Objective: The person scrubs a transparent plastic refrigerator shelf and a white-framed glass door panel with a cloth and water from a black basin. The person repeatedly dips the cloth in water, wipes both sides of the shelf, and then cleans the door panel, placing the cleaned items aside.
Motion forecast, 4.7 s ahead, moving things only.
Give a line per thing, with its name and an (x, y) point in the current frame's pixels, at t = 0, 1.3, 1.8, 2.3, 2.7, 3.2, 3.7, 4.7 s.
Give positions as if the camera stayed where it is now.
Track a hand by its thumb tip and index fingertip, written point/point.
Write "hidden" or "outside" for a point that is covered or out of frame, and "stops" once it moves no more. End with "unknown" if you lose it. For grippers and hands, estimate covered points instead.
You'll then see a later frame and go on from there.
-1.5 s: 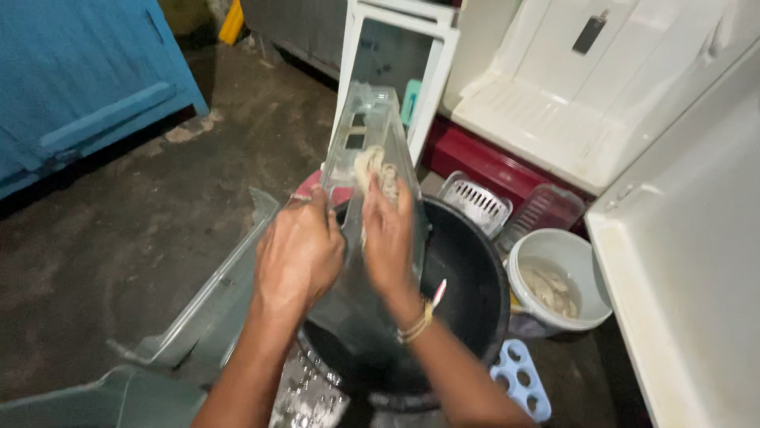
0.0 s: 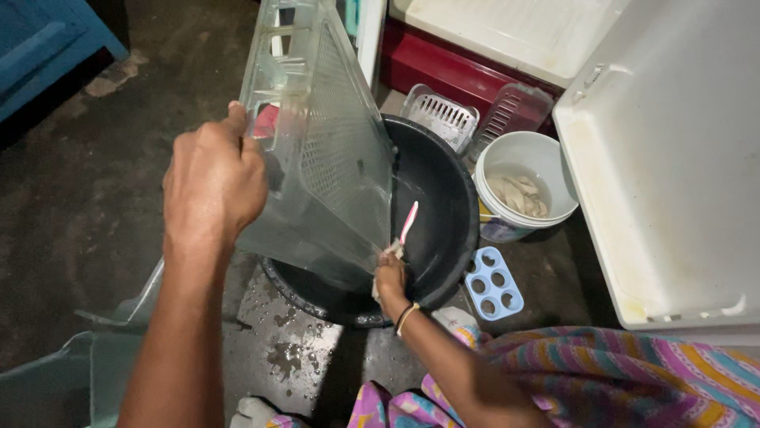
transparent plastic refrigerator tray: (318, 155) (302, 158) (323, 166) (293, 155) (274, 199) (296, 205) (309, 183) (307, 182)
beige cleaning cloth: (389, 264) (392, 275) (391, 253) (399, 234) (400, 217) (400, 221) (465, 127) (443, 86)
left hand: (243, 133)/(239, 102) (234, 141)/(218, 99) (205, 163)/(221, 183) (110, 135)/(128, 115) (82, 114)/(92, 93) (287, 126)/(253, 110) (303, 130)/(253, 151) (247, 157)/(209, 130)
right hand: (378, 245)/(378, 240) (391, 253)/(388, 248) (405, 211)/(390, 211) (411, 181)/(397, 182) (407, 179)/(402, 176) (421, 183)/(407, 179) (477, 118)/(472, 107) (434, 100)/(433, 87)

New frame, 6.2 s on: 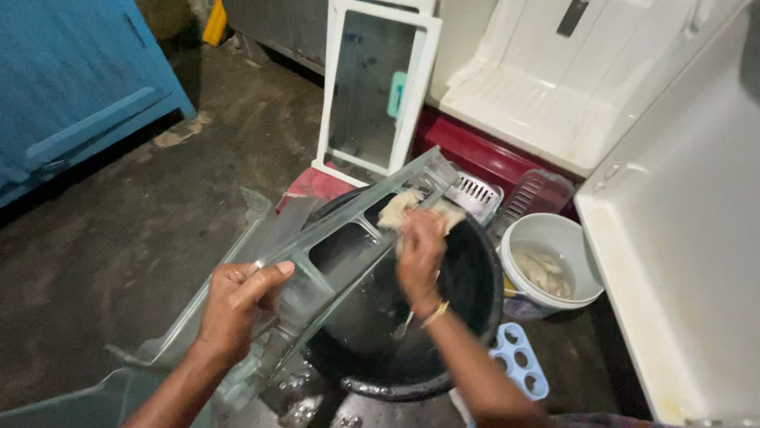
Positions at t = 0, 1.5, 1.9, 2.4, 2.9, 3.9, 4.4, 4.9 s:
transparent plastic refrigerator tray: (332, 273) (345, 263) (344, 257) (351, 256) (338, 266) (389, 254) (376, 248) (371, 257)
beige cleaning cloth: (416, 214) (309, 233) (395, 194) (415, 193) (449, 165) (402, 168) (451, 122) (394, 148)
left hand: (282, 270)/(269, 303) (275, 259)/(273, 299) (273, 262)/(265, 306) (279, 261)/(274, 303) (218, 263)/(231, 273) (383, 182)/(372, 191) (366, 186)/(364, 203) (367, 176)/(362, 194)
right hand: (406, 222)/(403, 211) (321, 265)/(311, 232) (387, 211)/(381, 193) (406, 200)/(398, 179) (451, 165)/(439, 154) (405, 162)/(396, 153) (483, 72)/(448, 64) (383, 165)/(377, 129)

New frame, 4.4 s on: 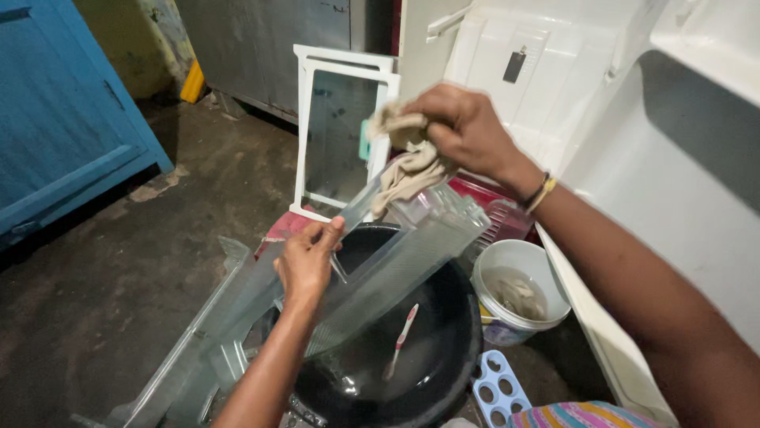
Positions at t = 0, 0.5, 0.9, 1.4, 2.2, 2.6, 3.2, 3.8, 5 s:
transparent plastic refrigerator tray: (350, 273) (345, 279) (361, 273) (394, 235) (371, 247) (363, 251) (368, 245) (371, 249) (370, 242)
beige cleaning cloth: (406, 160) (360, 182) (345, 166) (354, 153) (304, 207) (318, 206) (324, 204) (333, 224) (416, 195)
left hand: (339, 217)/(338, 234) (339, 208)/(335, 225) (365, 203)/(347, 206) (311, 181)/(327, 205) (272, 195)/(274, 222) (285, 195)/(275, 215) (296, 194)/(278, 220) (314, 203)/(300, 203) (327, 228)/(304, 211)
right hand: (428, 121)/(400, 116) (352, 196)/(346, 168) (344, 175)/(332, 154) (358, 155)/(345, 134) (325, 225)/(301, 201) (340, 227)/(313, 206) (303, 254)/(302, 240) (349, 249)/(343, 234) (393, 220)/(407, 198)

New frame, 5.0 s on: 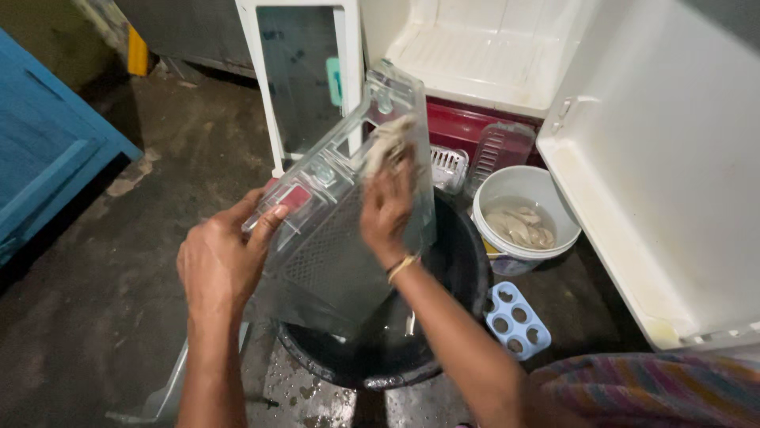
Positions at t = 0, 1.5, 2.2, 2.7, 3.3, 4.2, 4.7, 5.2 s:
transparent plastic refrigerator tray: (342, 214) (341, 215) (339, 215) (331, 215) (336, 210) (338, 207) (312, 223) (340, 218)
beige cleaning cloth: (389, 145) (377, 295) (391, 261) (412, 253) (393, 189) (391, 213) (403, 304) (403, 304)
left hand: (286, 210)/(259, 194) (269, 199)/(259, 190) (266, 202)/(260, 193) (261, 206)/(250, 200) (266, 205)/(257, 198) (265, 205)/(256, 201) (225, 219)/(201, 214) (285, 238)/(244, 208)
right hand: (369, 180)/(380, 151) (364, 286)/(372, 280) (369, 267)/(369, 261) (401, 264)/(403, 258) (390, 184)/(377, 184) (379, 213)/(394, 201) (446, 219)/(433, 227) (491, 222)/(494, 209)

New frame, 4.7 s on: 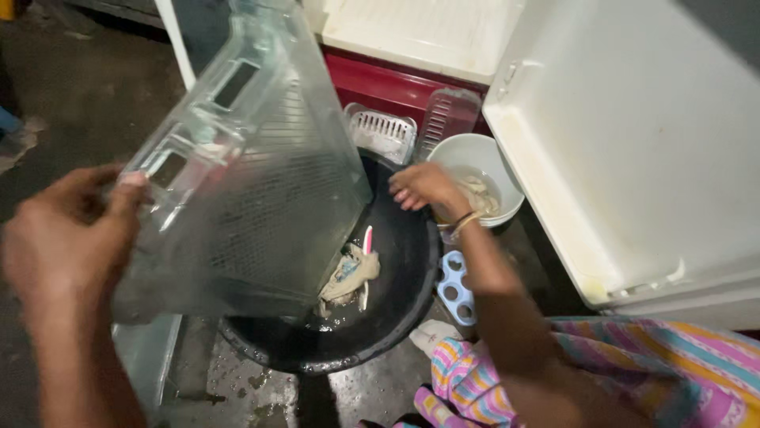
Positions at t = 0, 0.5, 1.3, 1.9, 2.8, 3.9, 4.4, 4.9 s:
transparent plastic refrigerator tray: (255, 184) (288, 177) (288, 172) (288, 178) (259, 200) (292, 173) (286, 167) (267, 188)
left hand: (141, 180)/(111, 175) (223, 202)/(169, 167) (216, 200)/(170, 166) (170, 146)/(172, 130) (146, 158)/(153, 154) (203, 171)/(171, 151) (242, 204)/(177, 133) (217, 197)/(150, 118)
right hand: (406, 178)/(393, 187) (450, 181)/(453, 167) (456, 159)/(448, 166) (431, 91)/(436, 98) (283, 263)/(302, 212) (461, 154)/(458, 155) (424, 121)/(422, 129) (231, 34)/(231, 12)

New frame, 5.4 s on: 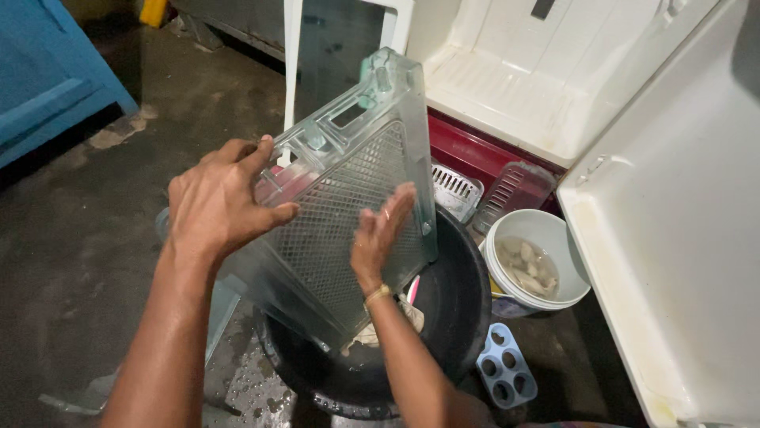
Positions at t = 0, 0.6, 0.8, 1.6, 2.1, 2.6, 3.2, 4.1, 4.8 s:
transparent plastic refrigerator tray: (342, 208) (317, 220) (307, 238) (317, 238) (325, 250) (300, 256) (334, 274) (245, 250) (265, 259)
left hand: (292, 215)/(269, 141) (264, 224)/(211, 166) (217, 172)/(223, 195) (204, 217)/(218, 264) (222, 218)/(230, 257) (183, 221)/(195, 261) (223, 256)/(219, 271) (145, 254)/(119, 252) (183, 390)/(168, 310)
right hand: (366, 214)/(407, 192) (433, 256)/(413, 251) (443, 240)/(426, 234) (502, 240)/(496, 240) (475, 179)/(474, 194) (296, 226)/(280, 177) (469, 228)/(444, 248) (420, 295)/(421, 272) (515, 216)/(509, 216)

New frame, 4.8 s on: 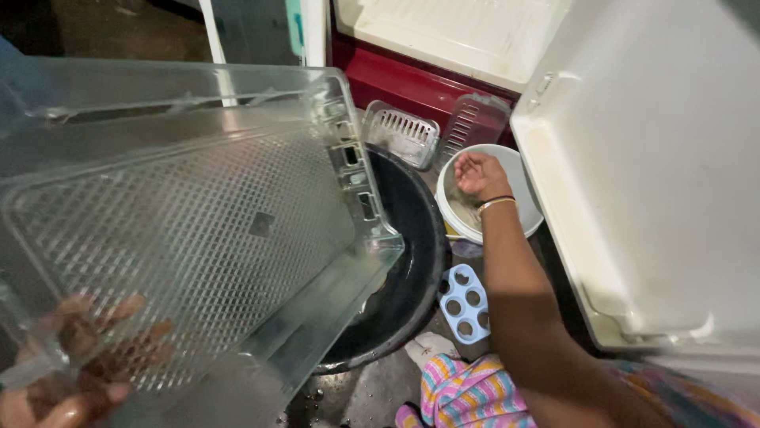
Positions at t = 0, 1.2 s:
transparent plastic refrigerator tray: (190, 238) (258, 223)
left hand: (118, 375)/(93, 303) (214, 350)/(197, 304)
right hand: (470, 154)/(464, 155) (271, 306)/(238, 261)

